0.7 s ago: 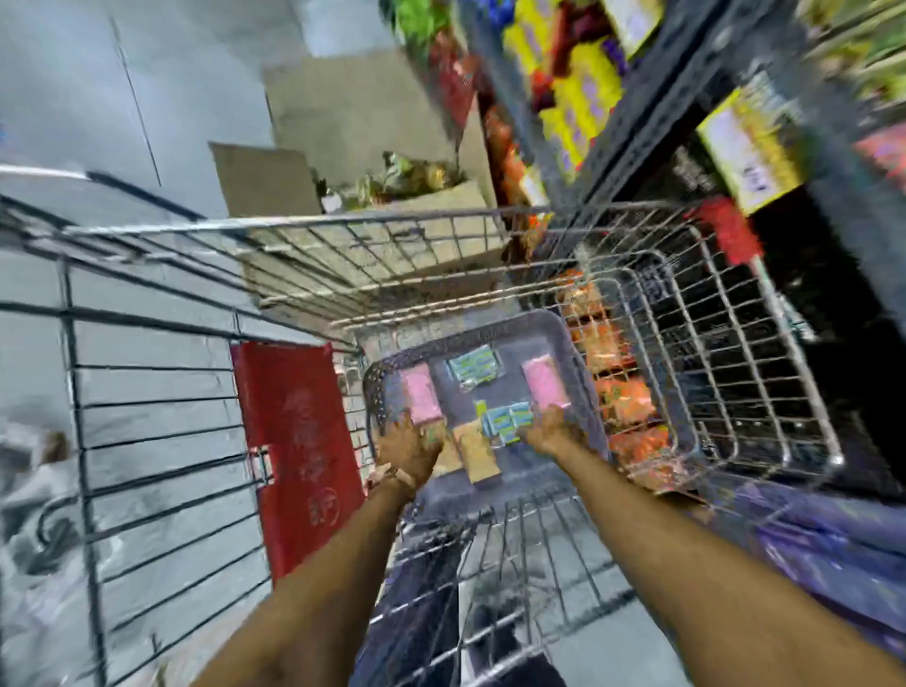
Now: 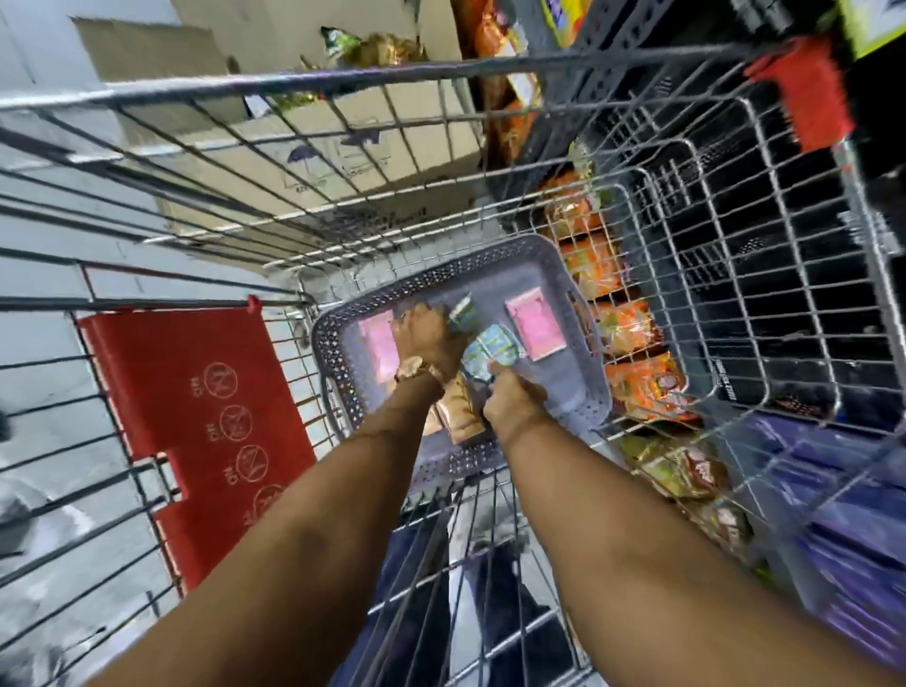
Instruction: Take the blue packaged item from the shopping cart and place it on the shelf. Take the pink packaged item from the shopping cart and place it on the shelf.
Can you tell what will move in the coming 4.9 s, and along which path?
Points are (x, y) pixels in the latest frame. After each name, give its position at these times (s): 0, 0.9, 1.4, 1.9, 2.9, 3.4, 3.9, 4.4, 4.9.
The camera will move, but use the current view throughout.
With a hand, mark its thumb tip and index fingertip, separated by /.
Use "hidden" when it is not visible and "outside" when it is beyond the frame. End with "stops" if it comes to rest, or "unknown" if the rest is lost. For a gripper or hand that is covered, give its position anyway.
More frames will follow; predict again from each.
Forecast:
blue and yellow striped packet: (459, 312) hidden hidden outside hidden hidden hidden hidden outside
blue and yellow striped packet: (490, 353) hidden hidden outside hidden hidden hidden hidden outside
small pink pack: (379, 346) (379, 346) (379, 346) (379, 346) (379, 346) (382, 341) (510, 301) hidden outside
small pink pack: (535, 323) (535, 323) (535, 323) (535, 323) (535, 323) (525, 325) (585, 312) hidden hidden

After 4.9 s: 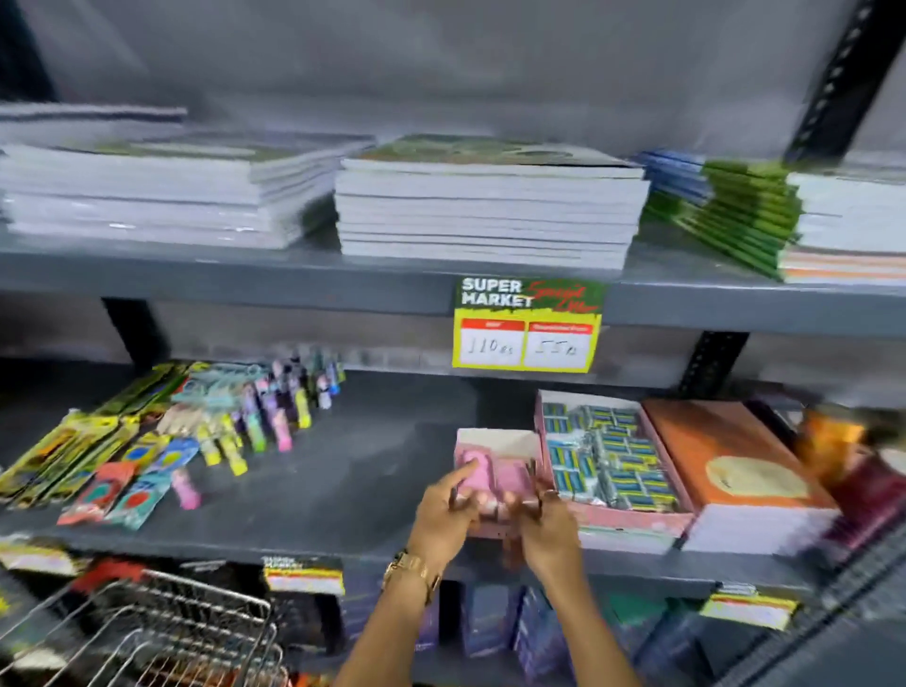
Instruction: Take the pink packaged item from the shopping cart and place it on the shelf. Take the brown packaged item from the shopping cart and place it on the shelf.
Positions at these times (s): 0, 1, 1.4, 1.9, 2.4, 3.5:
small pink pack: (515, 482) (492, 481) hidden hidden hidden hidden
small light brown pack: hidden hidden hidden outside outside (466, 463)
small light brown pack: outside outside outside outside outside (513, 468)
left hand: (488, 500)/(484, 460) (407, 528)/(405, 467) outside outside outside (471, 506)/(459, 459)
right hand: (514, 501)/(518, 487) (432, 499)/(447, 466) outside outside outside (500, 502)/(498, 473)

